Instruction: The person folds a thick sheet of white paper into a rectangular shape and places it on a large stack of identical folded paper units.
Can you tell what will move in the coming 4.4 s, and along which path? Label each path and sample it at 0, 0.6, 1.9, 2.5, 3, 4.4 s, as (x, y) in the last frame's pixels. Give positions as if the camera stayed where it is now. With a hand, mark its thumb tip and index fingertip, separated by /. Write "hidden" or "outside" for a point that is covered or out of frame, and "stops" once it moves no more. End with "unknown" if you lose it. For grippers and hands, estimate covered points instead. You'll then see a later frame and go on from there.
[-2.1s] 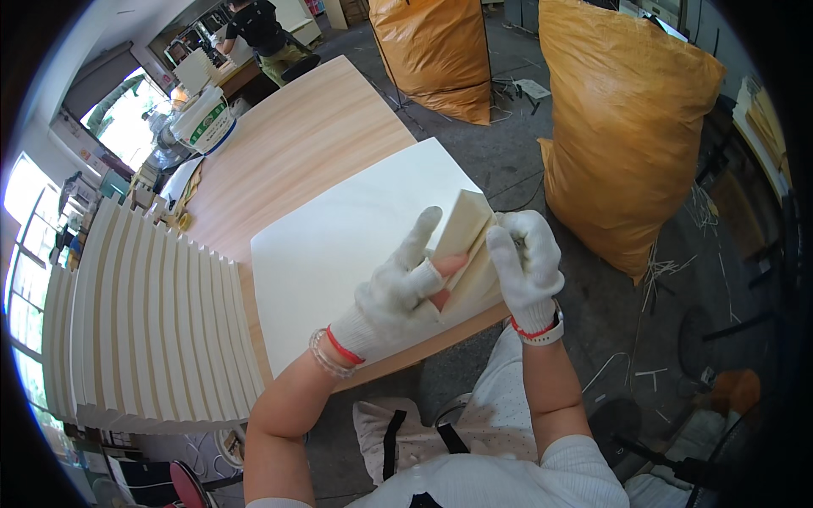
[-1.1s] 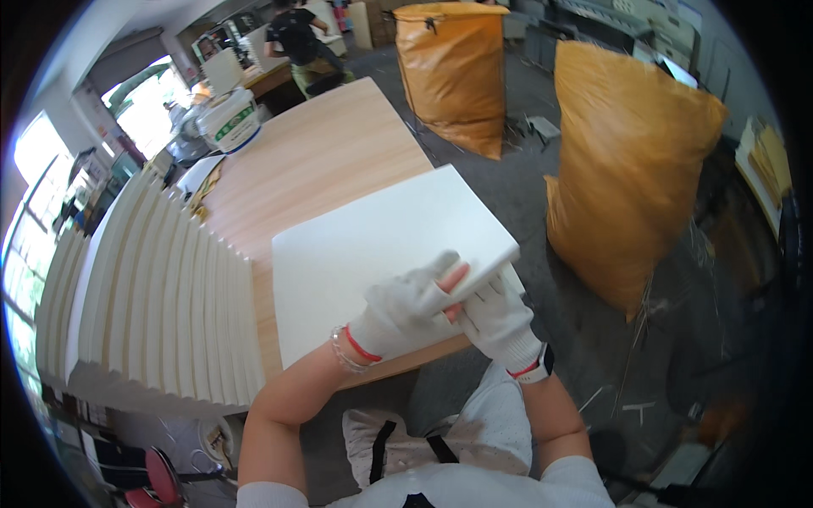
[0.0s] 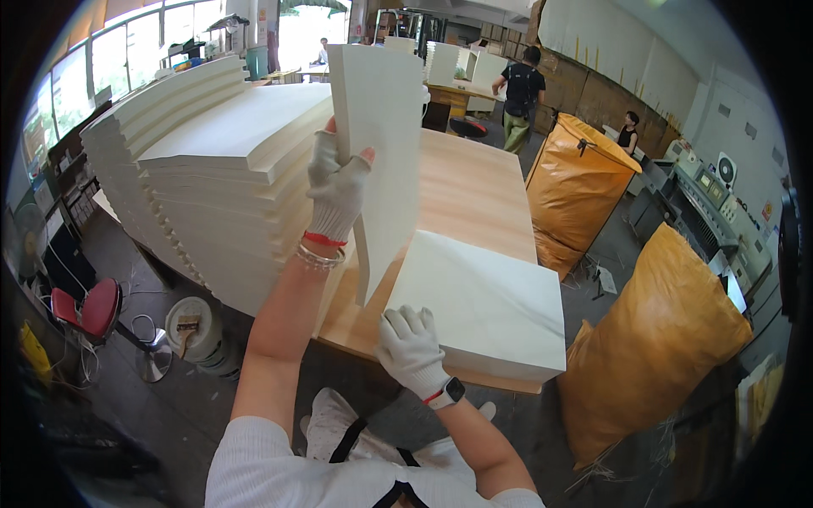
bundle of white paper sheets: (384, 165) (471, 23) (232, 115) (245, 112) (277, 112) hidden
bundle of white paper sheets: (480, 300) (480, 300) (480, 300) (480, 300) (480, 300) (543, 291)
left hand: (369, 150)/(345, 115) (621, 62)/(656, 4) (162, 160)/(164, 148) (155, 157)/(153, 137) (444, 337)/(462, 329) (505, 358)/(522, 343)
right hand: (384, 346)/(385, 320) (488, 178)/(432, 146) (265, 164)/(302, 129) (290, 171)/(321, 129) (553, 350)/(560, 346) (561, 332)/(560, 335)

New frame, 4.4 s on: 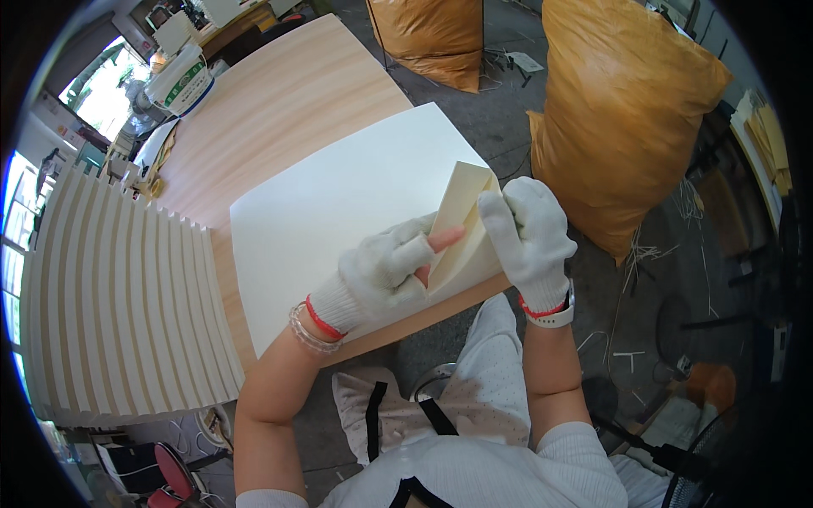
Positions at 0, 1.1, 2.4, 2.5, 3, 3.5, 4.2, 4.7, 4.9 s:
left hand: (433, 283)/(444, 245) (430, 272)/(453, 247) (444, 275)/(449, 242) (448, 277)/(449, 242) (449, 275)/(448, 241) (439, 273)/(443, 248) (431, 264)/(451, 247) (436, 269)/(460, 241) (446, 275)/(449, 249)

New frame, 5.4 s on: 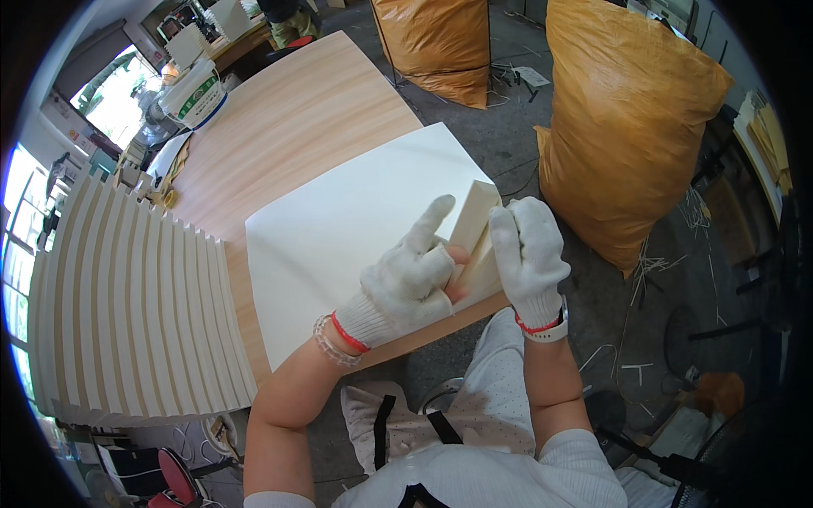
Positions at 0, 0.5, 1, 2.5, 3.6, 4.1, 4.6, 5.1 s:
left hand: (445, 288)/(455, 264) (440, 282)/(460, 266) (444, 285)/(461, 262) (448, 285)/(465, 258) (454, 285)/(457, 267) (452, 287)/(452, 270) (448, 282)/(461, 260) (447, 282)/(465, 250)
right hand: (493, 218)/(501, 226) (492, 217)/(502, 231) (493, 219)/(502, 229) (495, 219)/(504, 229) (495, 216)/(503, 228) (496, 218)/(502, 228) (497, 216)/(504, 229) (523, 221)/(524, 223)

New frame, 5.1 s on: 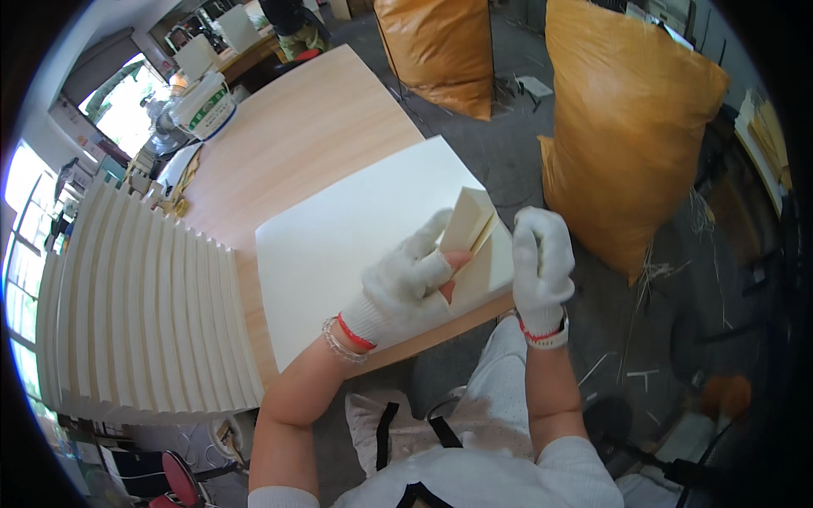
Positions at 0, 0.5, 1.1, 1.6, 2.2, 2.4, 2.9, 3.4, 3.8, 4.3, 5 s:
bundle of white paper sheets: (362, 249) (349, 243) (156, 251) hidden (40, 236) (65, 296) (64, 320) (66, 317) (58, 319) (58, 319) hidden
bundle of white paper sheets: hidden hidden (386, 233) (386, 233) (386, 233) (386, 233) (386, 233) (386, 233) (386, 233) (386, 233) (374, 250)
left hand: (447, 287)/(464, 257) (441, 267)/(452, 222) (136, 284)/(104, 267) unknown
right hand: (518, 228)/(519, 230) (454, 279)/(448, 264) (320, 367)/(303, 352) (208, 280)/(207, 201) (53, 251)/(58, 248) (63, 297)/(68, 276) (75, 360)/(76, 321) (78, 356)/(76, 323) (200, 316)/(192, 291) (516, 248)/(529, 258) (482, 235)/(489, 232)

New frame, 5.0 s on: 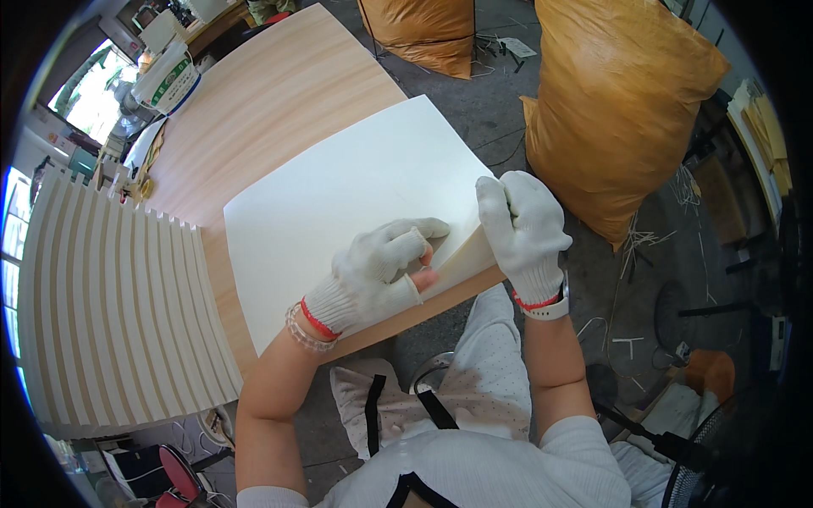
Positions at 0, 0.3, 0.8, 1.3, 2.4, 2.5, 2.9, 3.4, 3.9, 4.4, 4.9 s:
left hand: (423, 274)/(414, 266) (437, 282)/(435, 241) (437, 279)/(448, 240) (441, 277)/(455, 236) (437, 270)/(445, 245) (437, 268)/(450, 240) (441, 269)/(448, 241) (444, 273)/(451, 238) (437, 268)/(440, 242) (435, 270)/(441, 245) (435, 268)/(446, 238)
right hand: (474, 199)/(482, 196) (481, 202)/(484, 192) (485, 197)/(495, 205) (486, 198)/(488, 197) (486, 198)/(489, 200) (482, 200)/(485, 199) (482, 195)/(494, 205) stops

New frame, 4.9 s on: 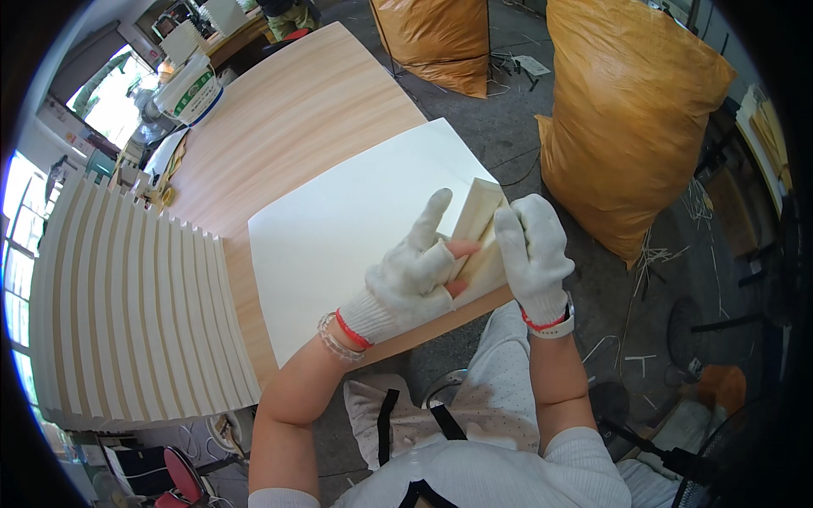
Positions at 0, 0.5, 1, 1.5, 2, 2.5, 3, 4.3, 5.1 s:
left hand: (452, 284)/(462, 255) (459, 287)/(461, 255) (459, 285)/(462, 262) (453, 282)/(465, 263) (460, 285)/(468, 262) (458, 283)/(451, 273) (457, 285)/(464, 262) (460, 290)/(462, 264) (454, 287)/(469, 253)

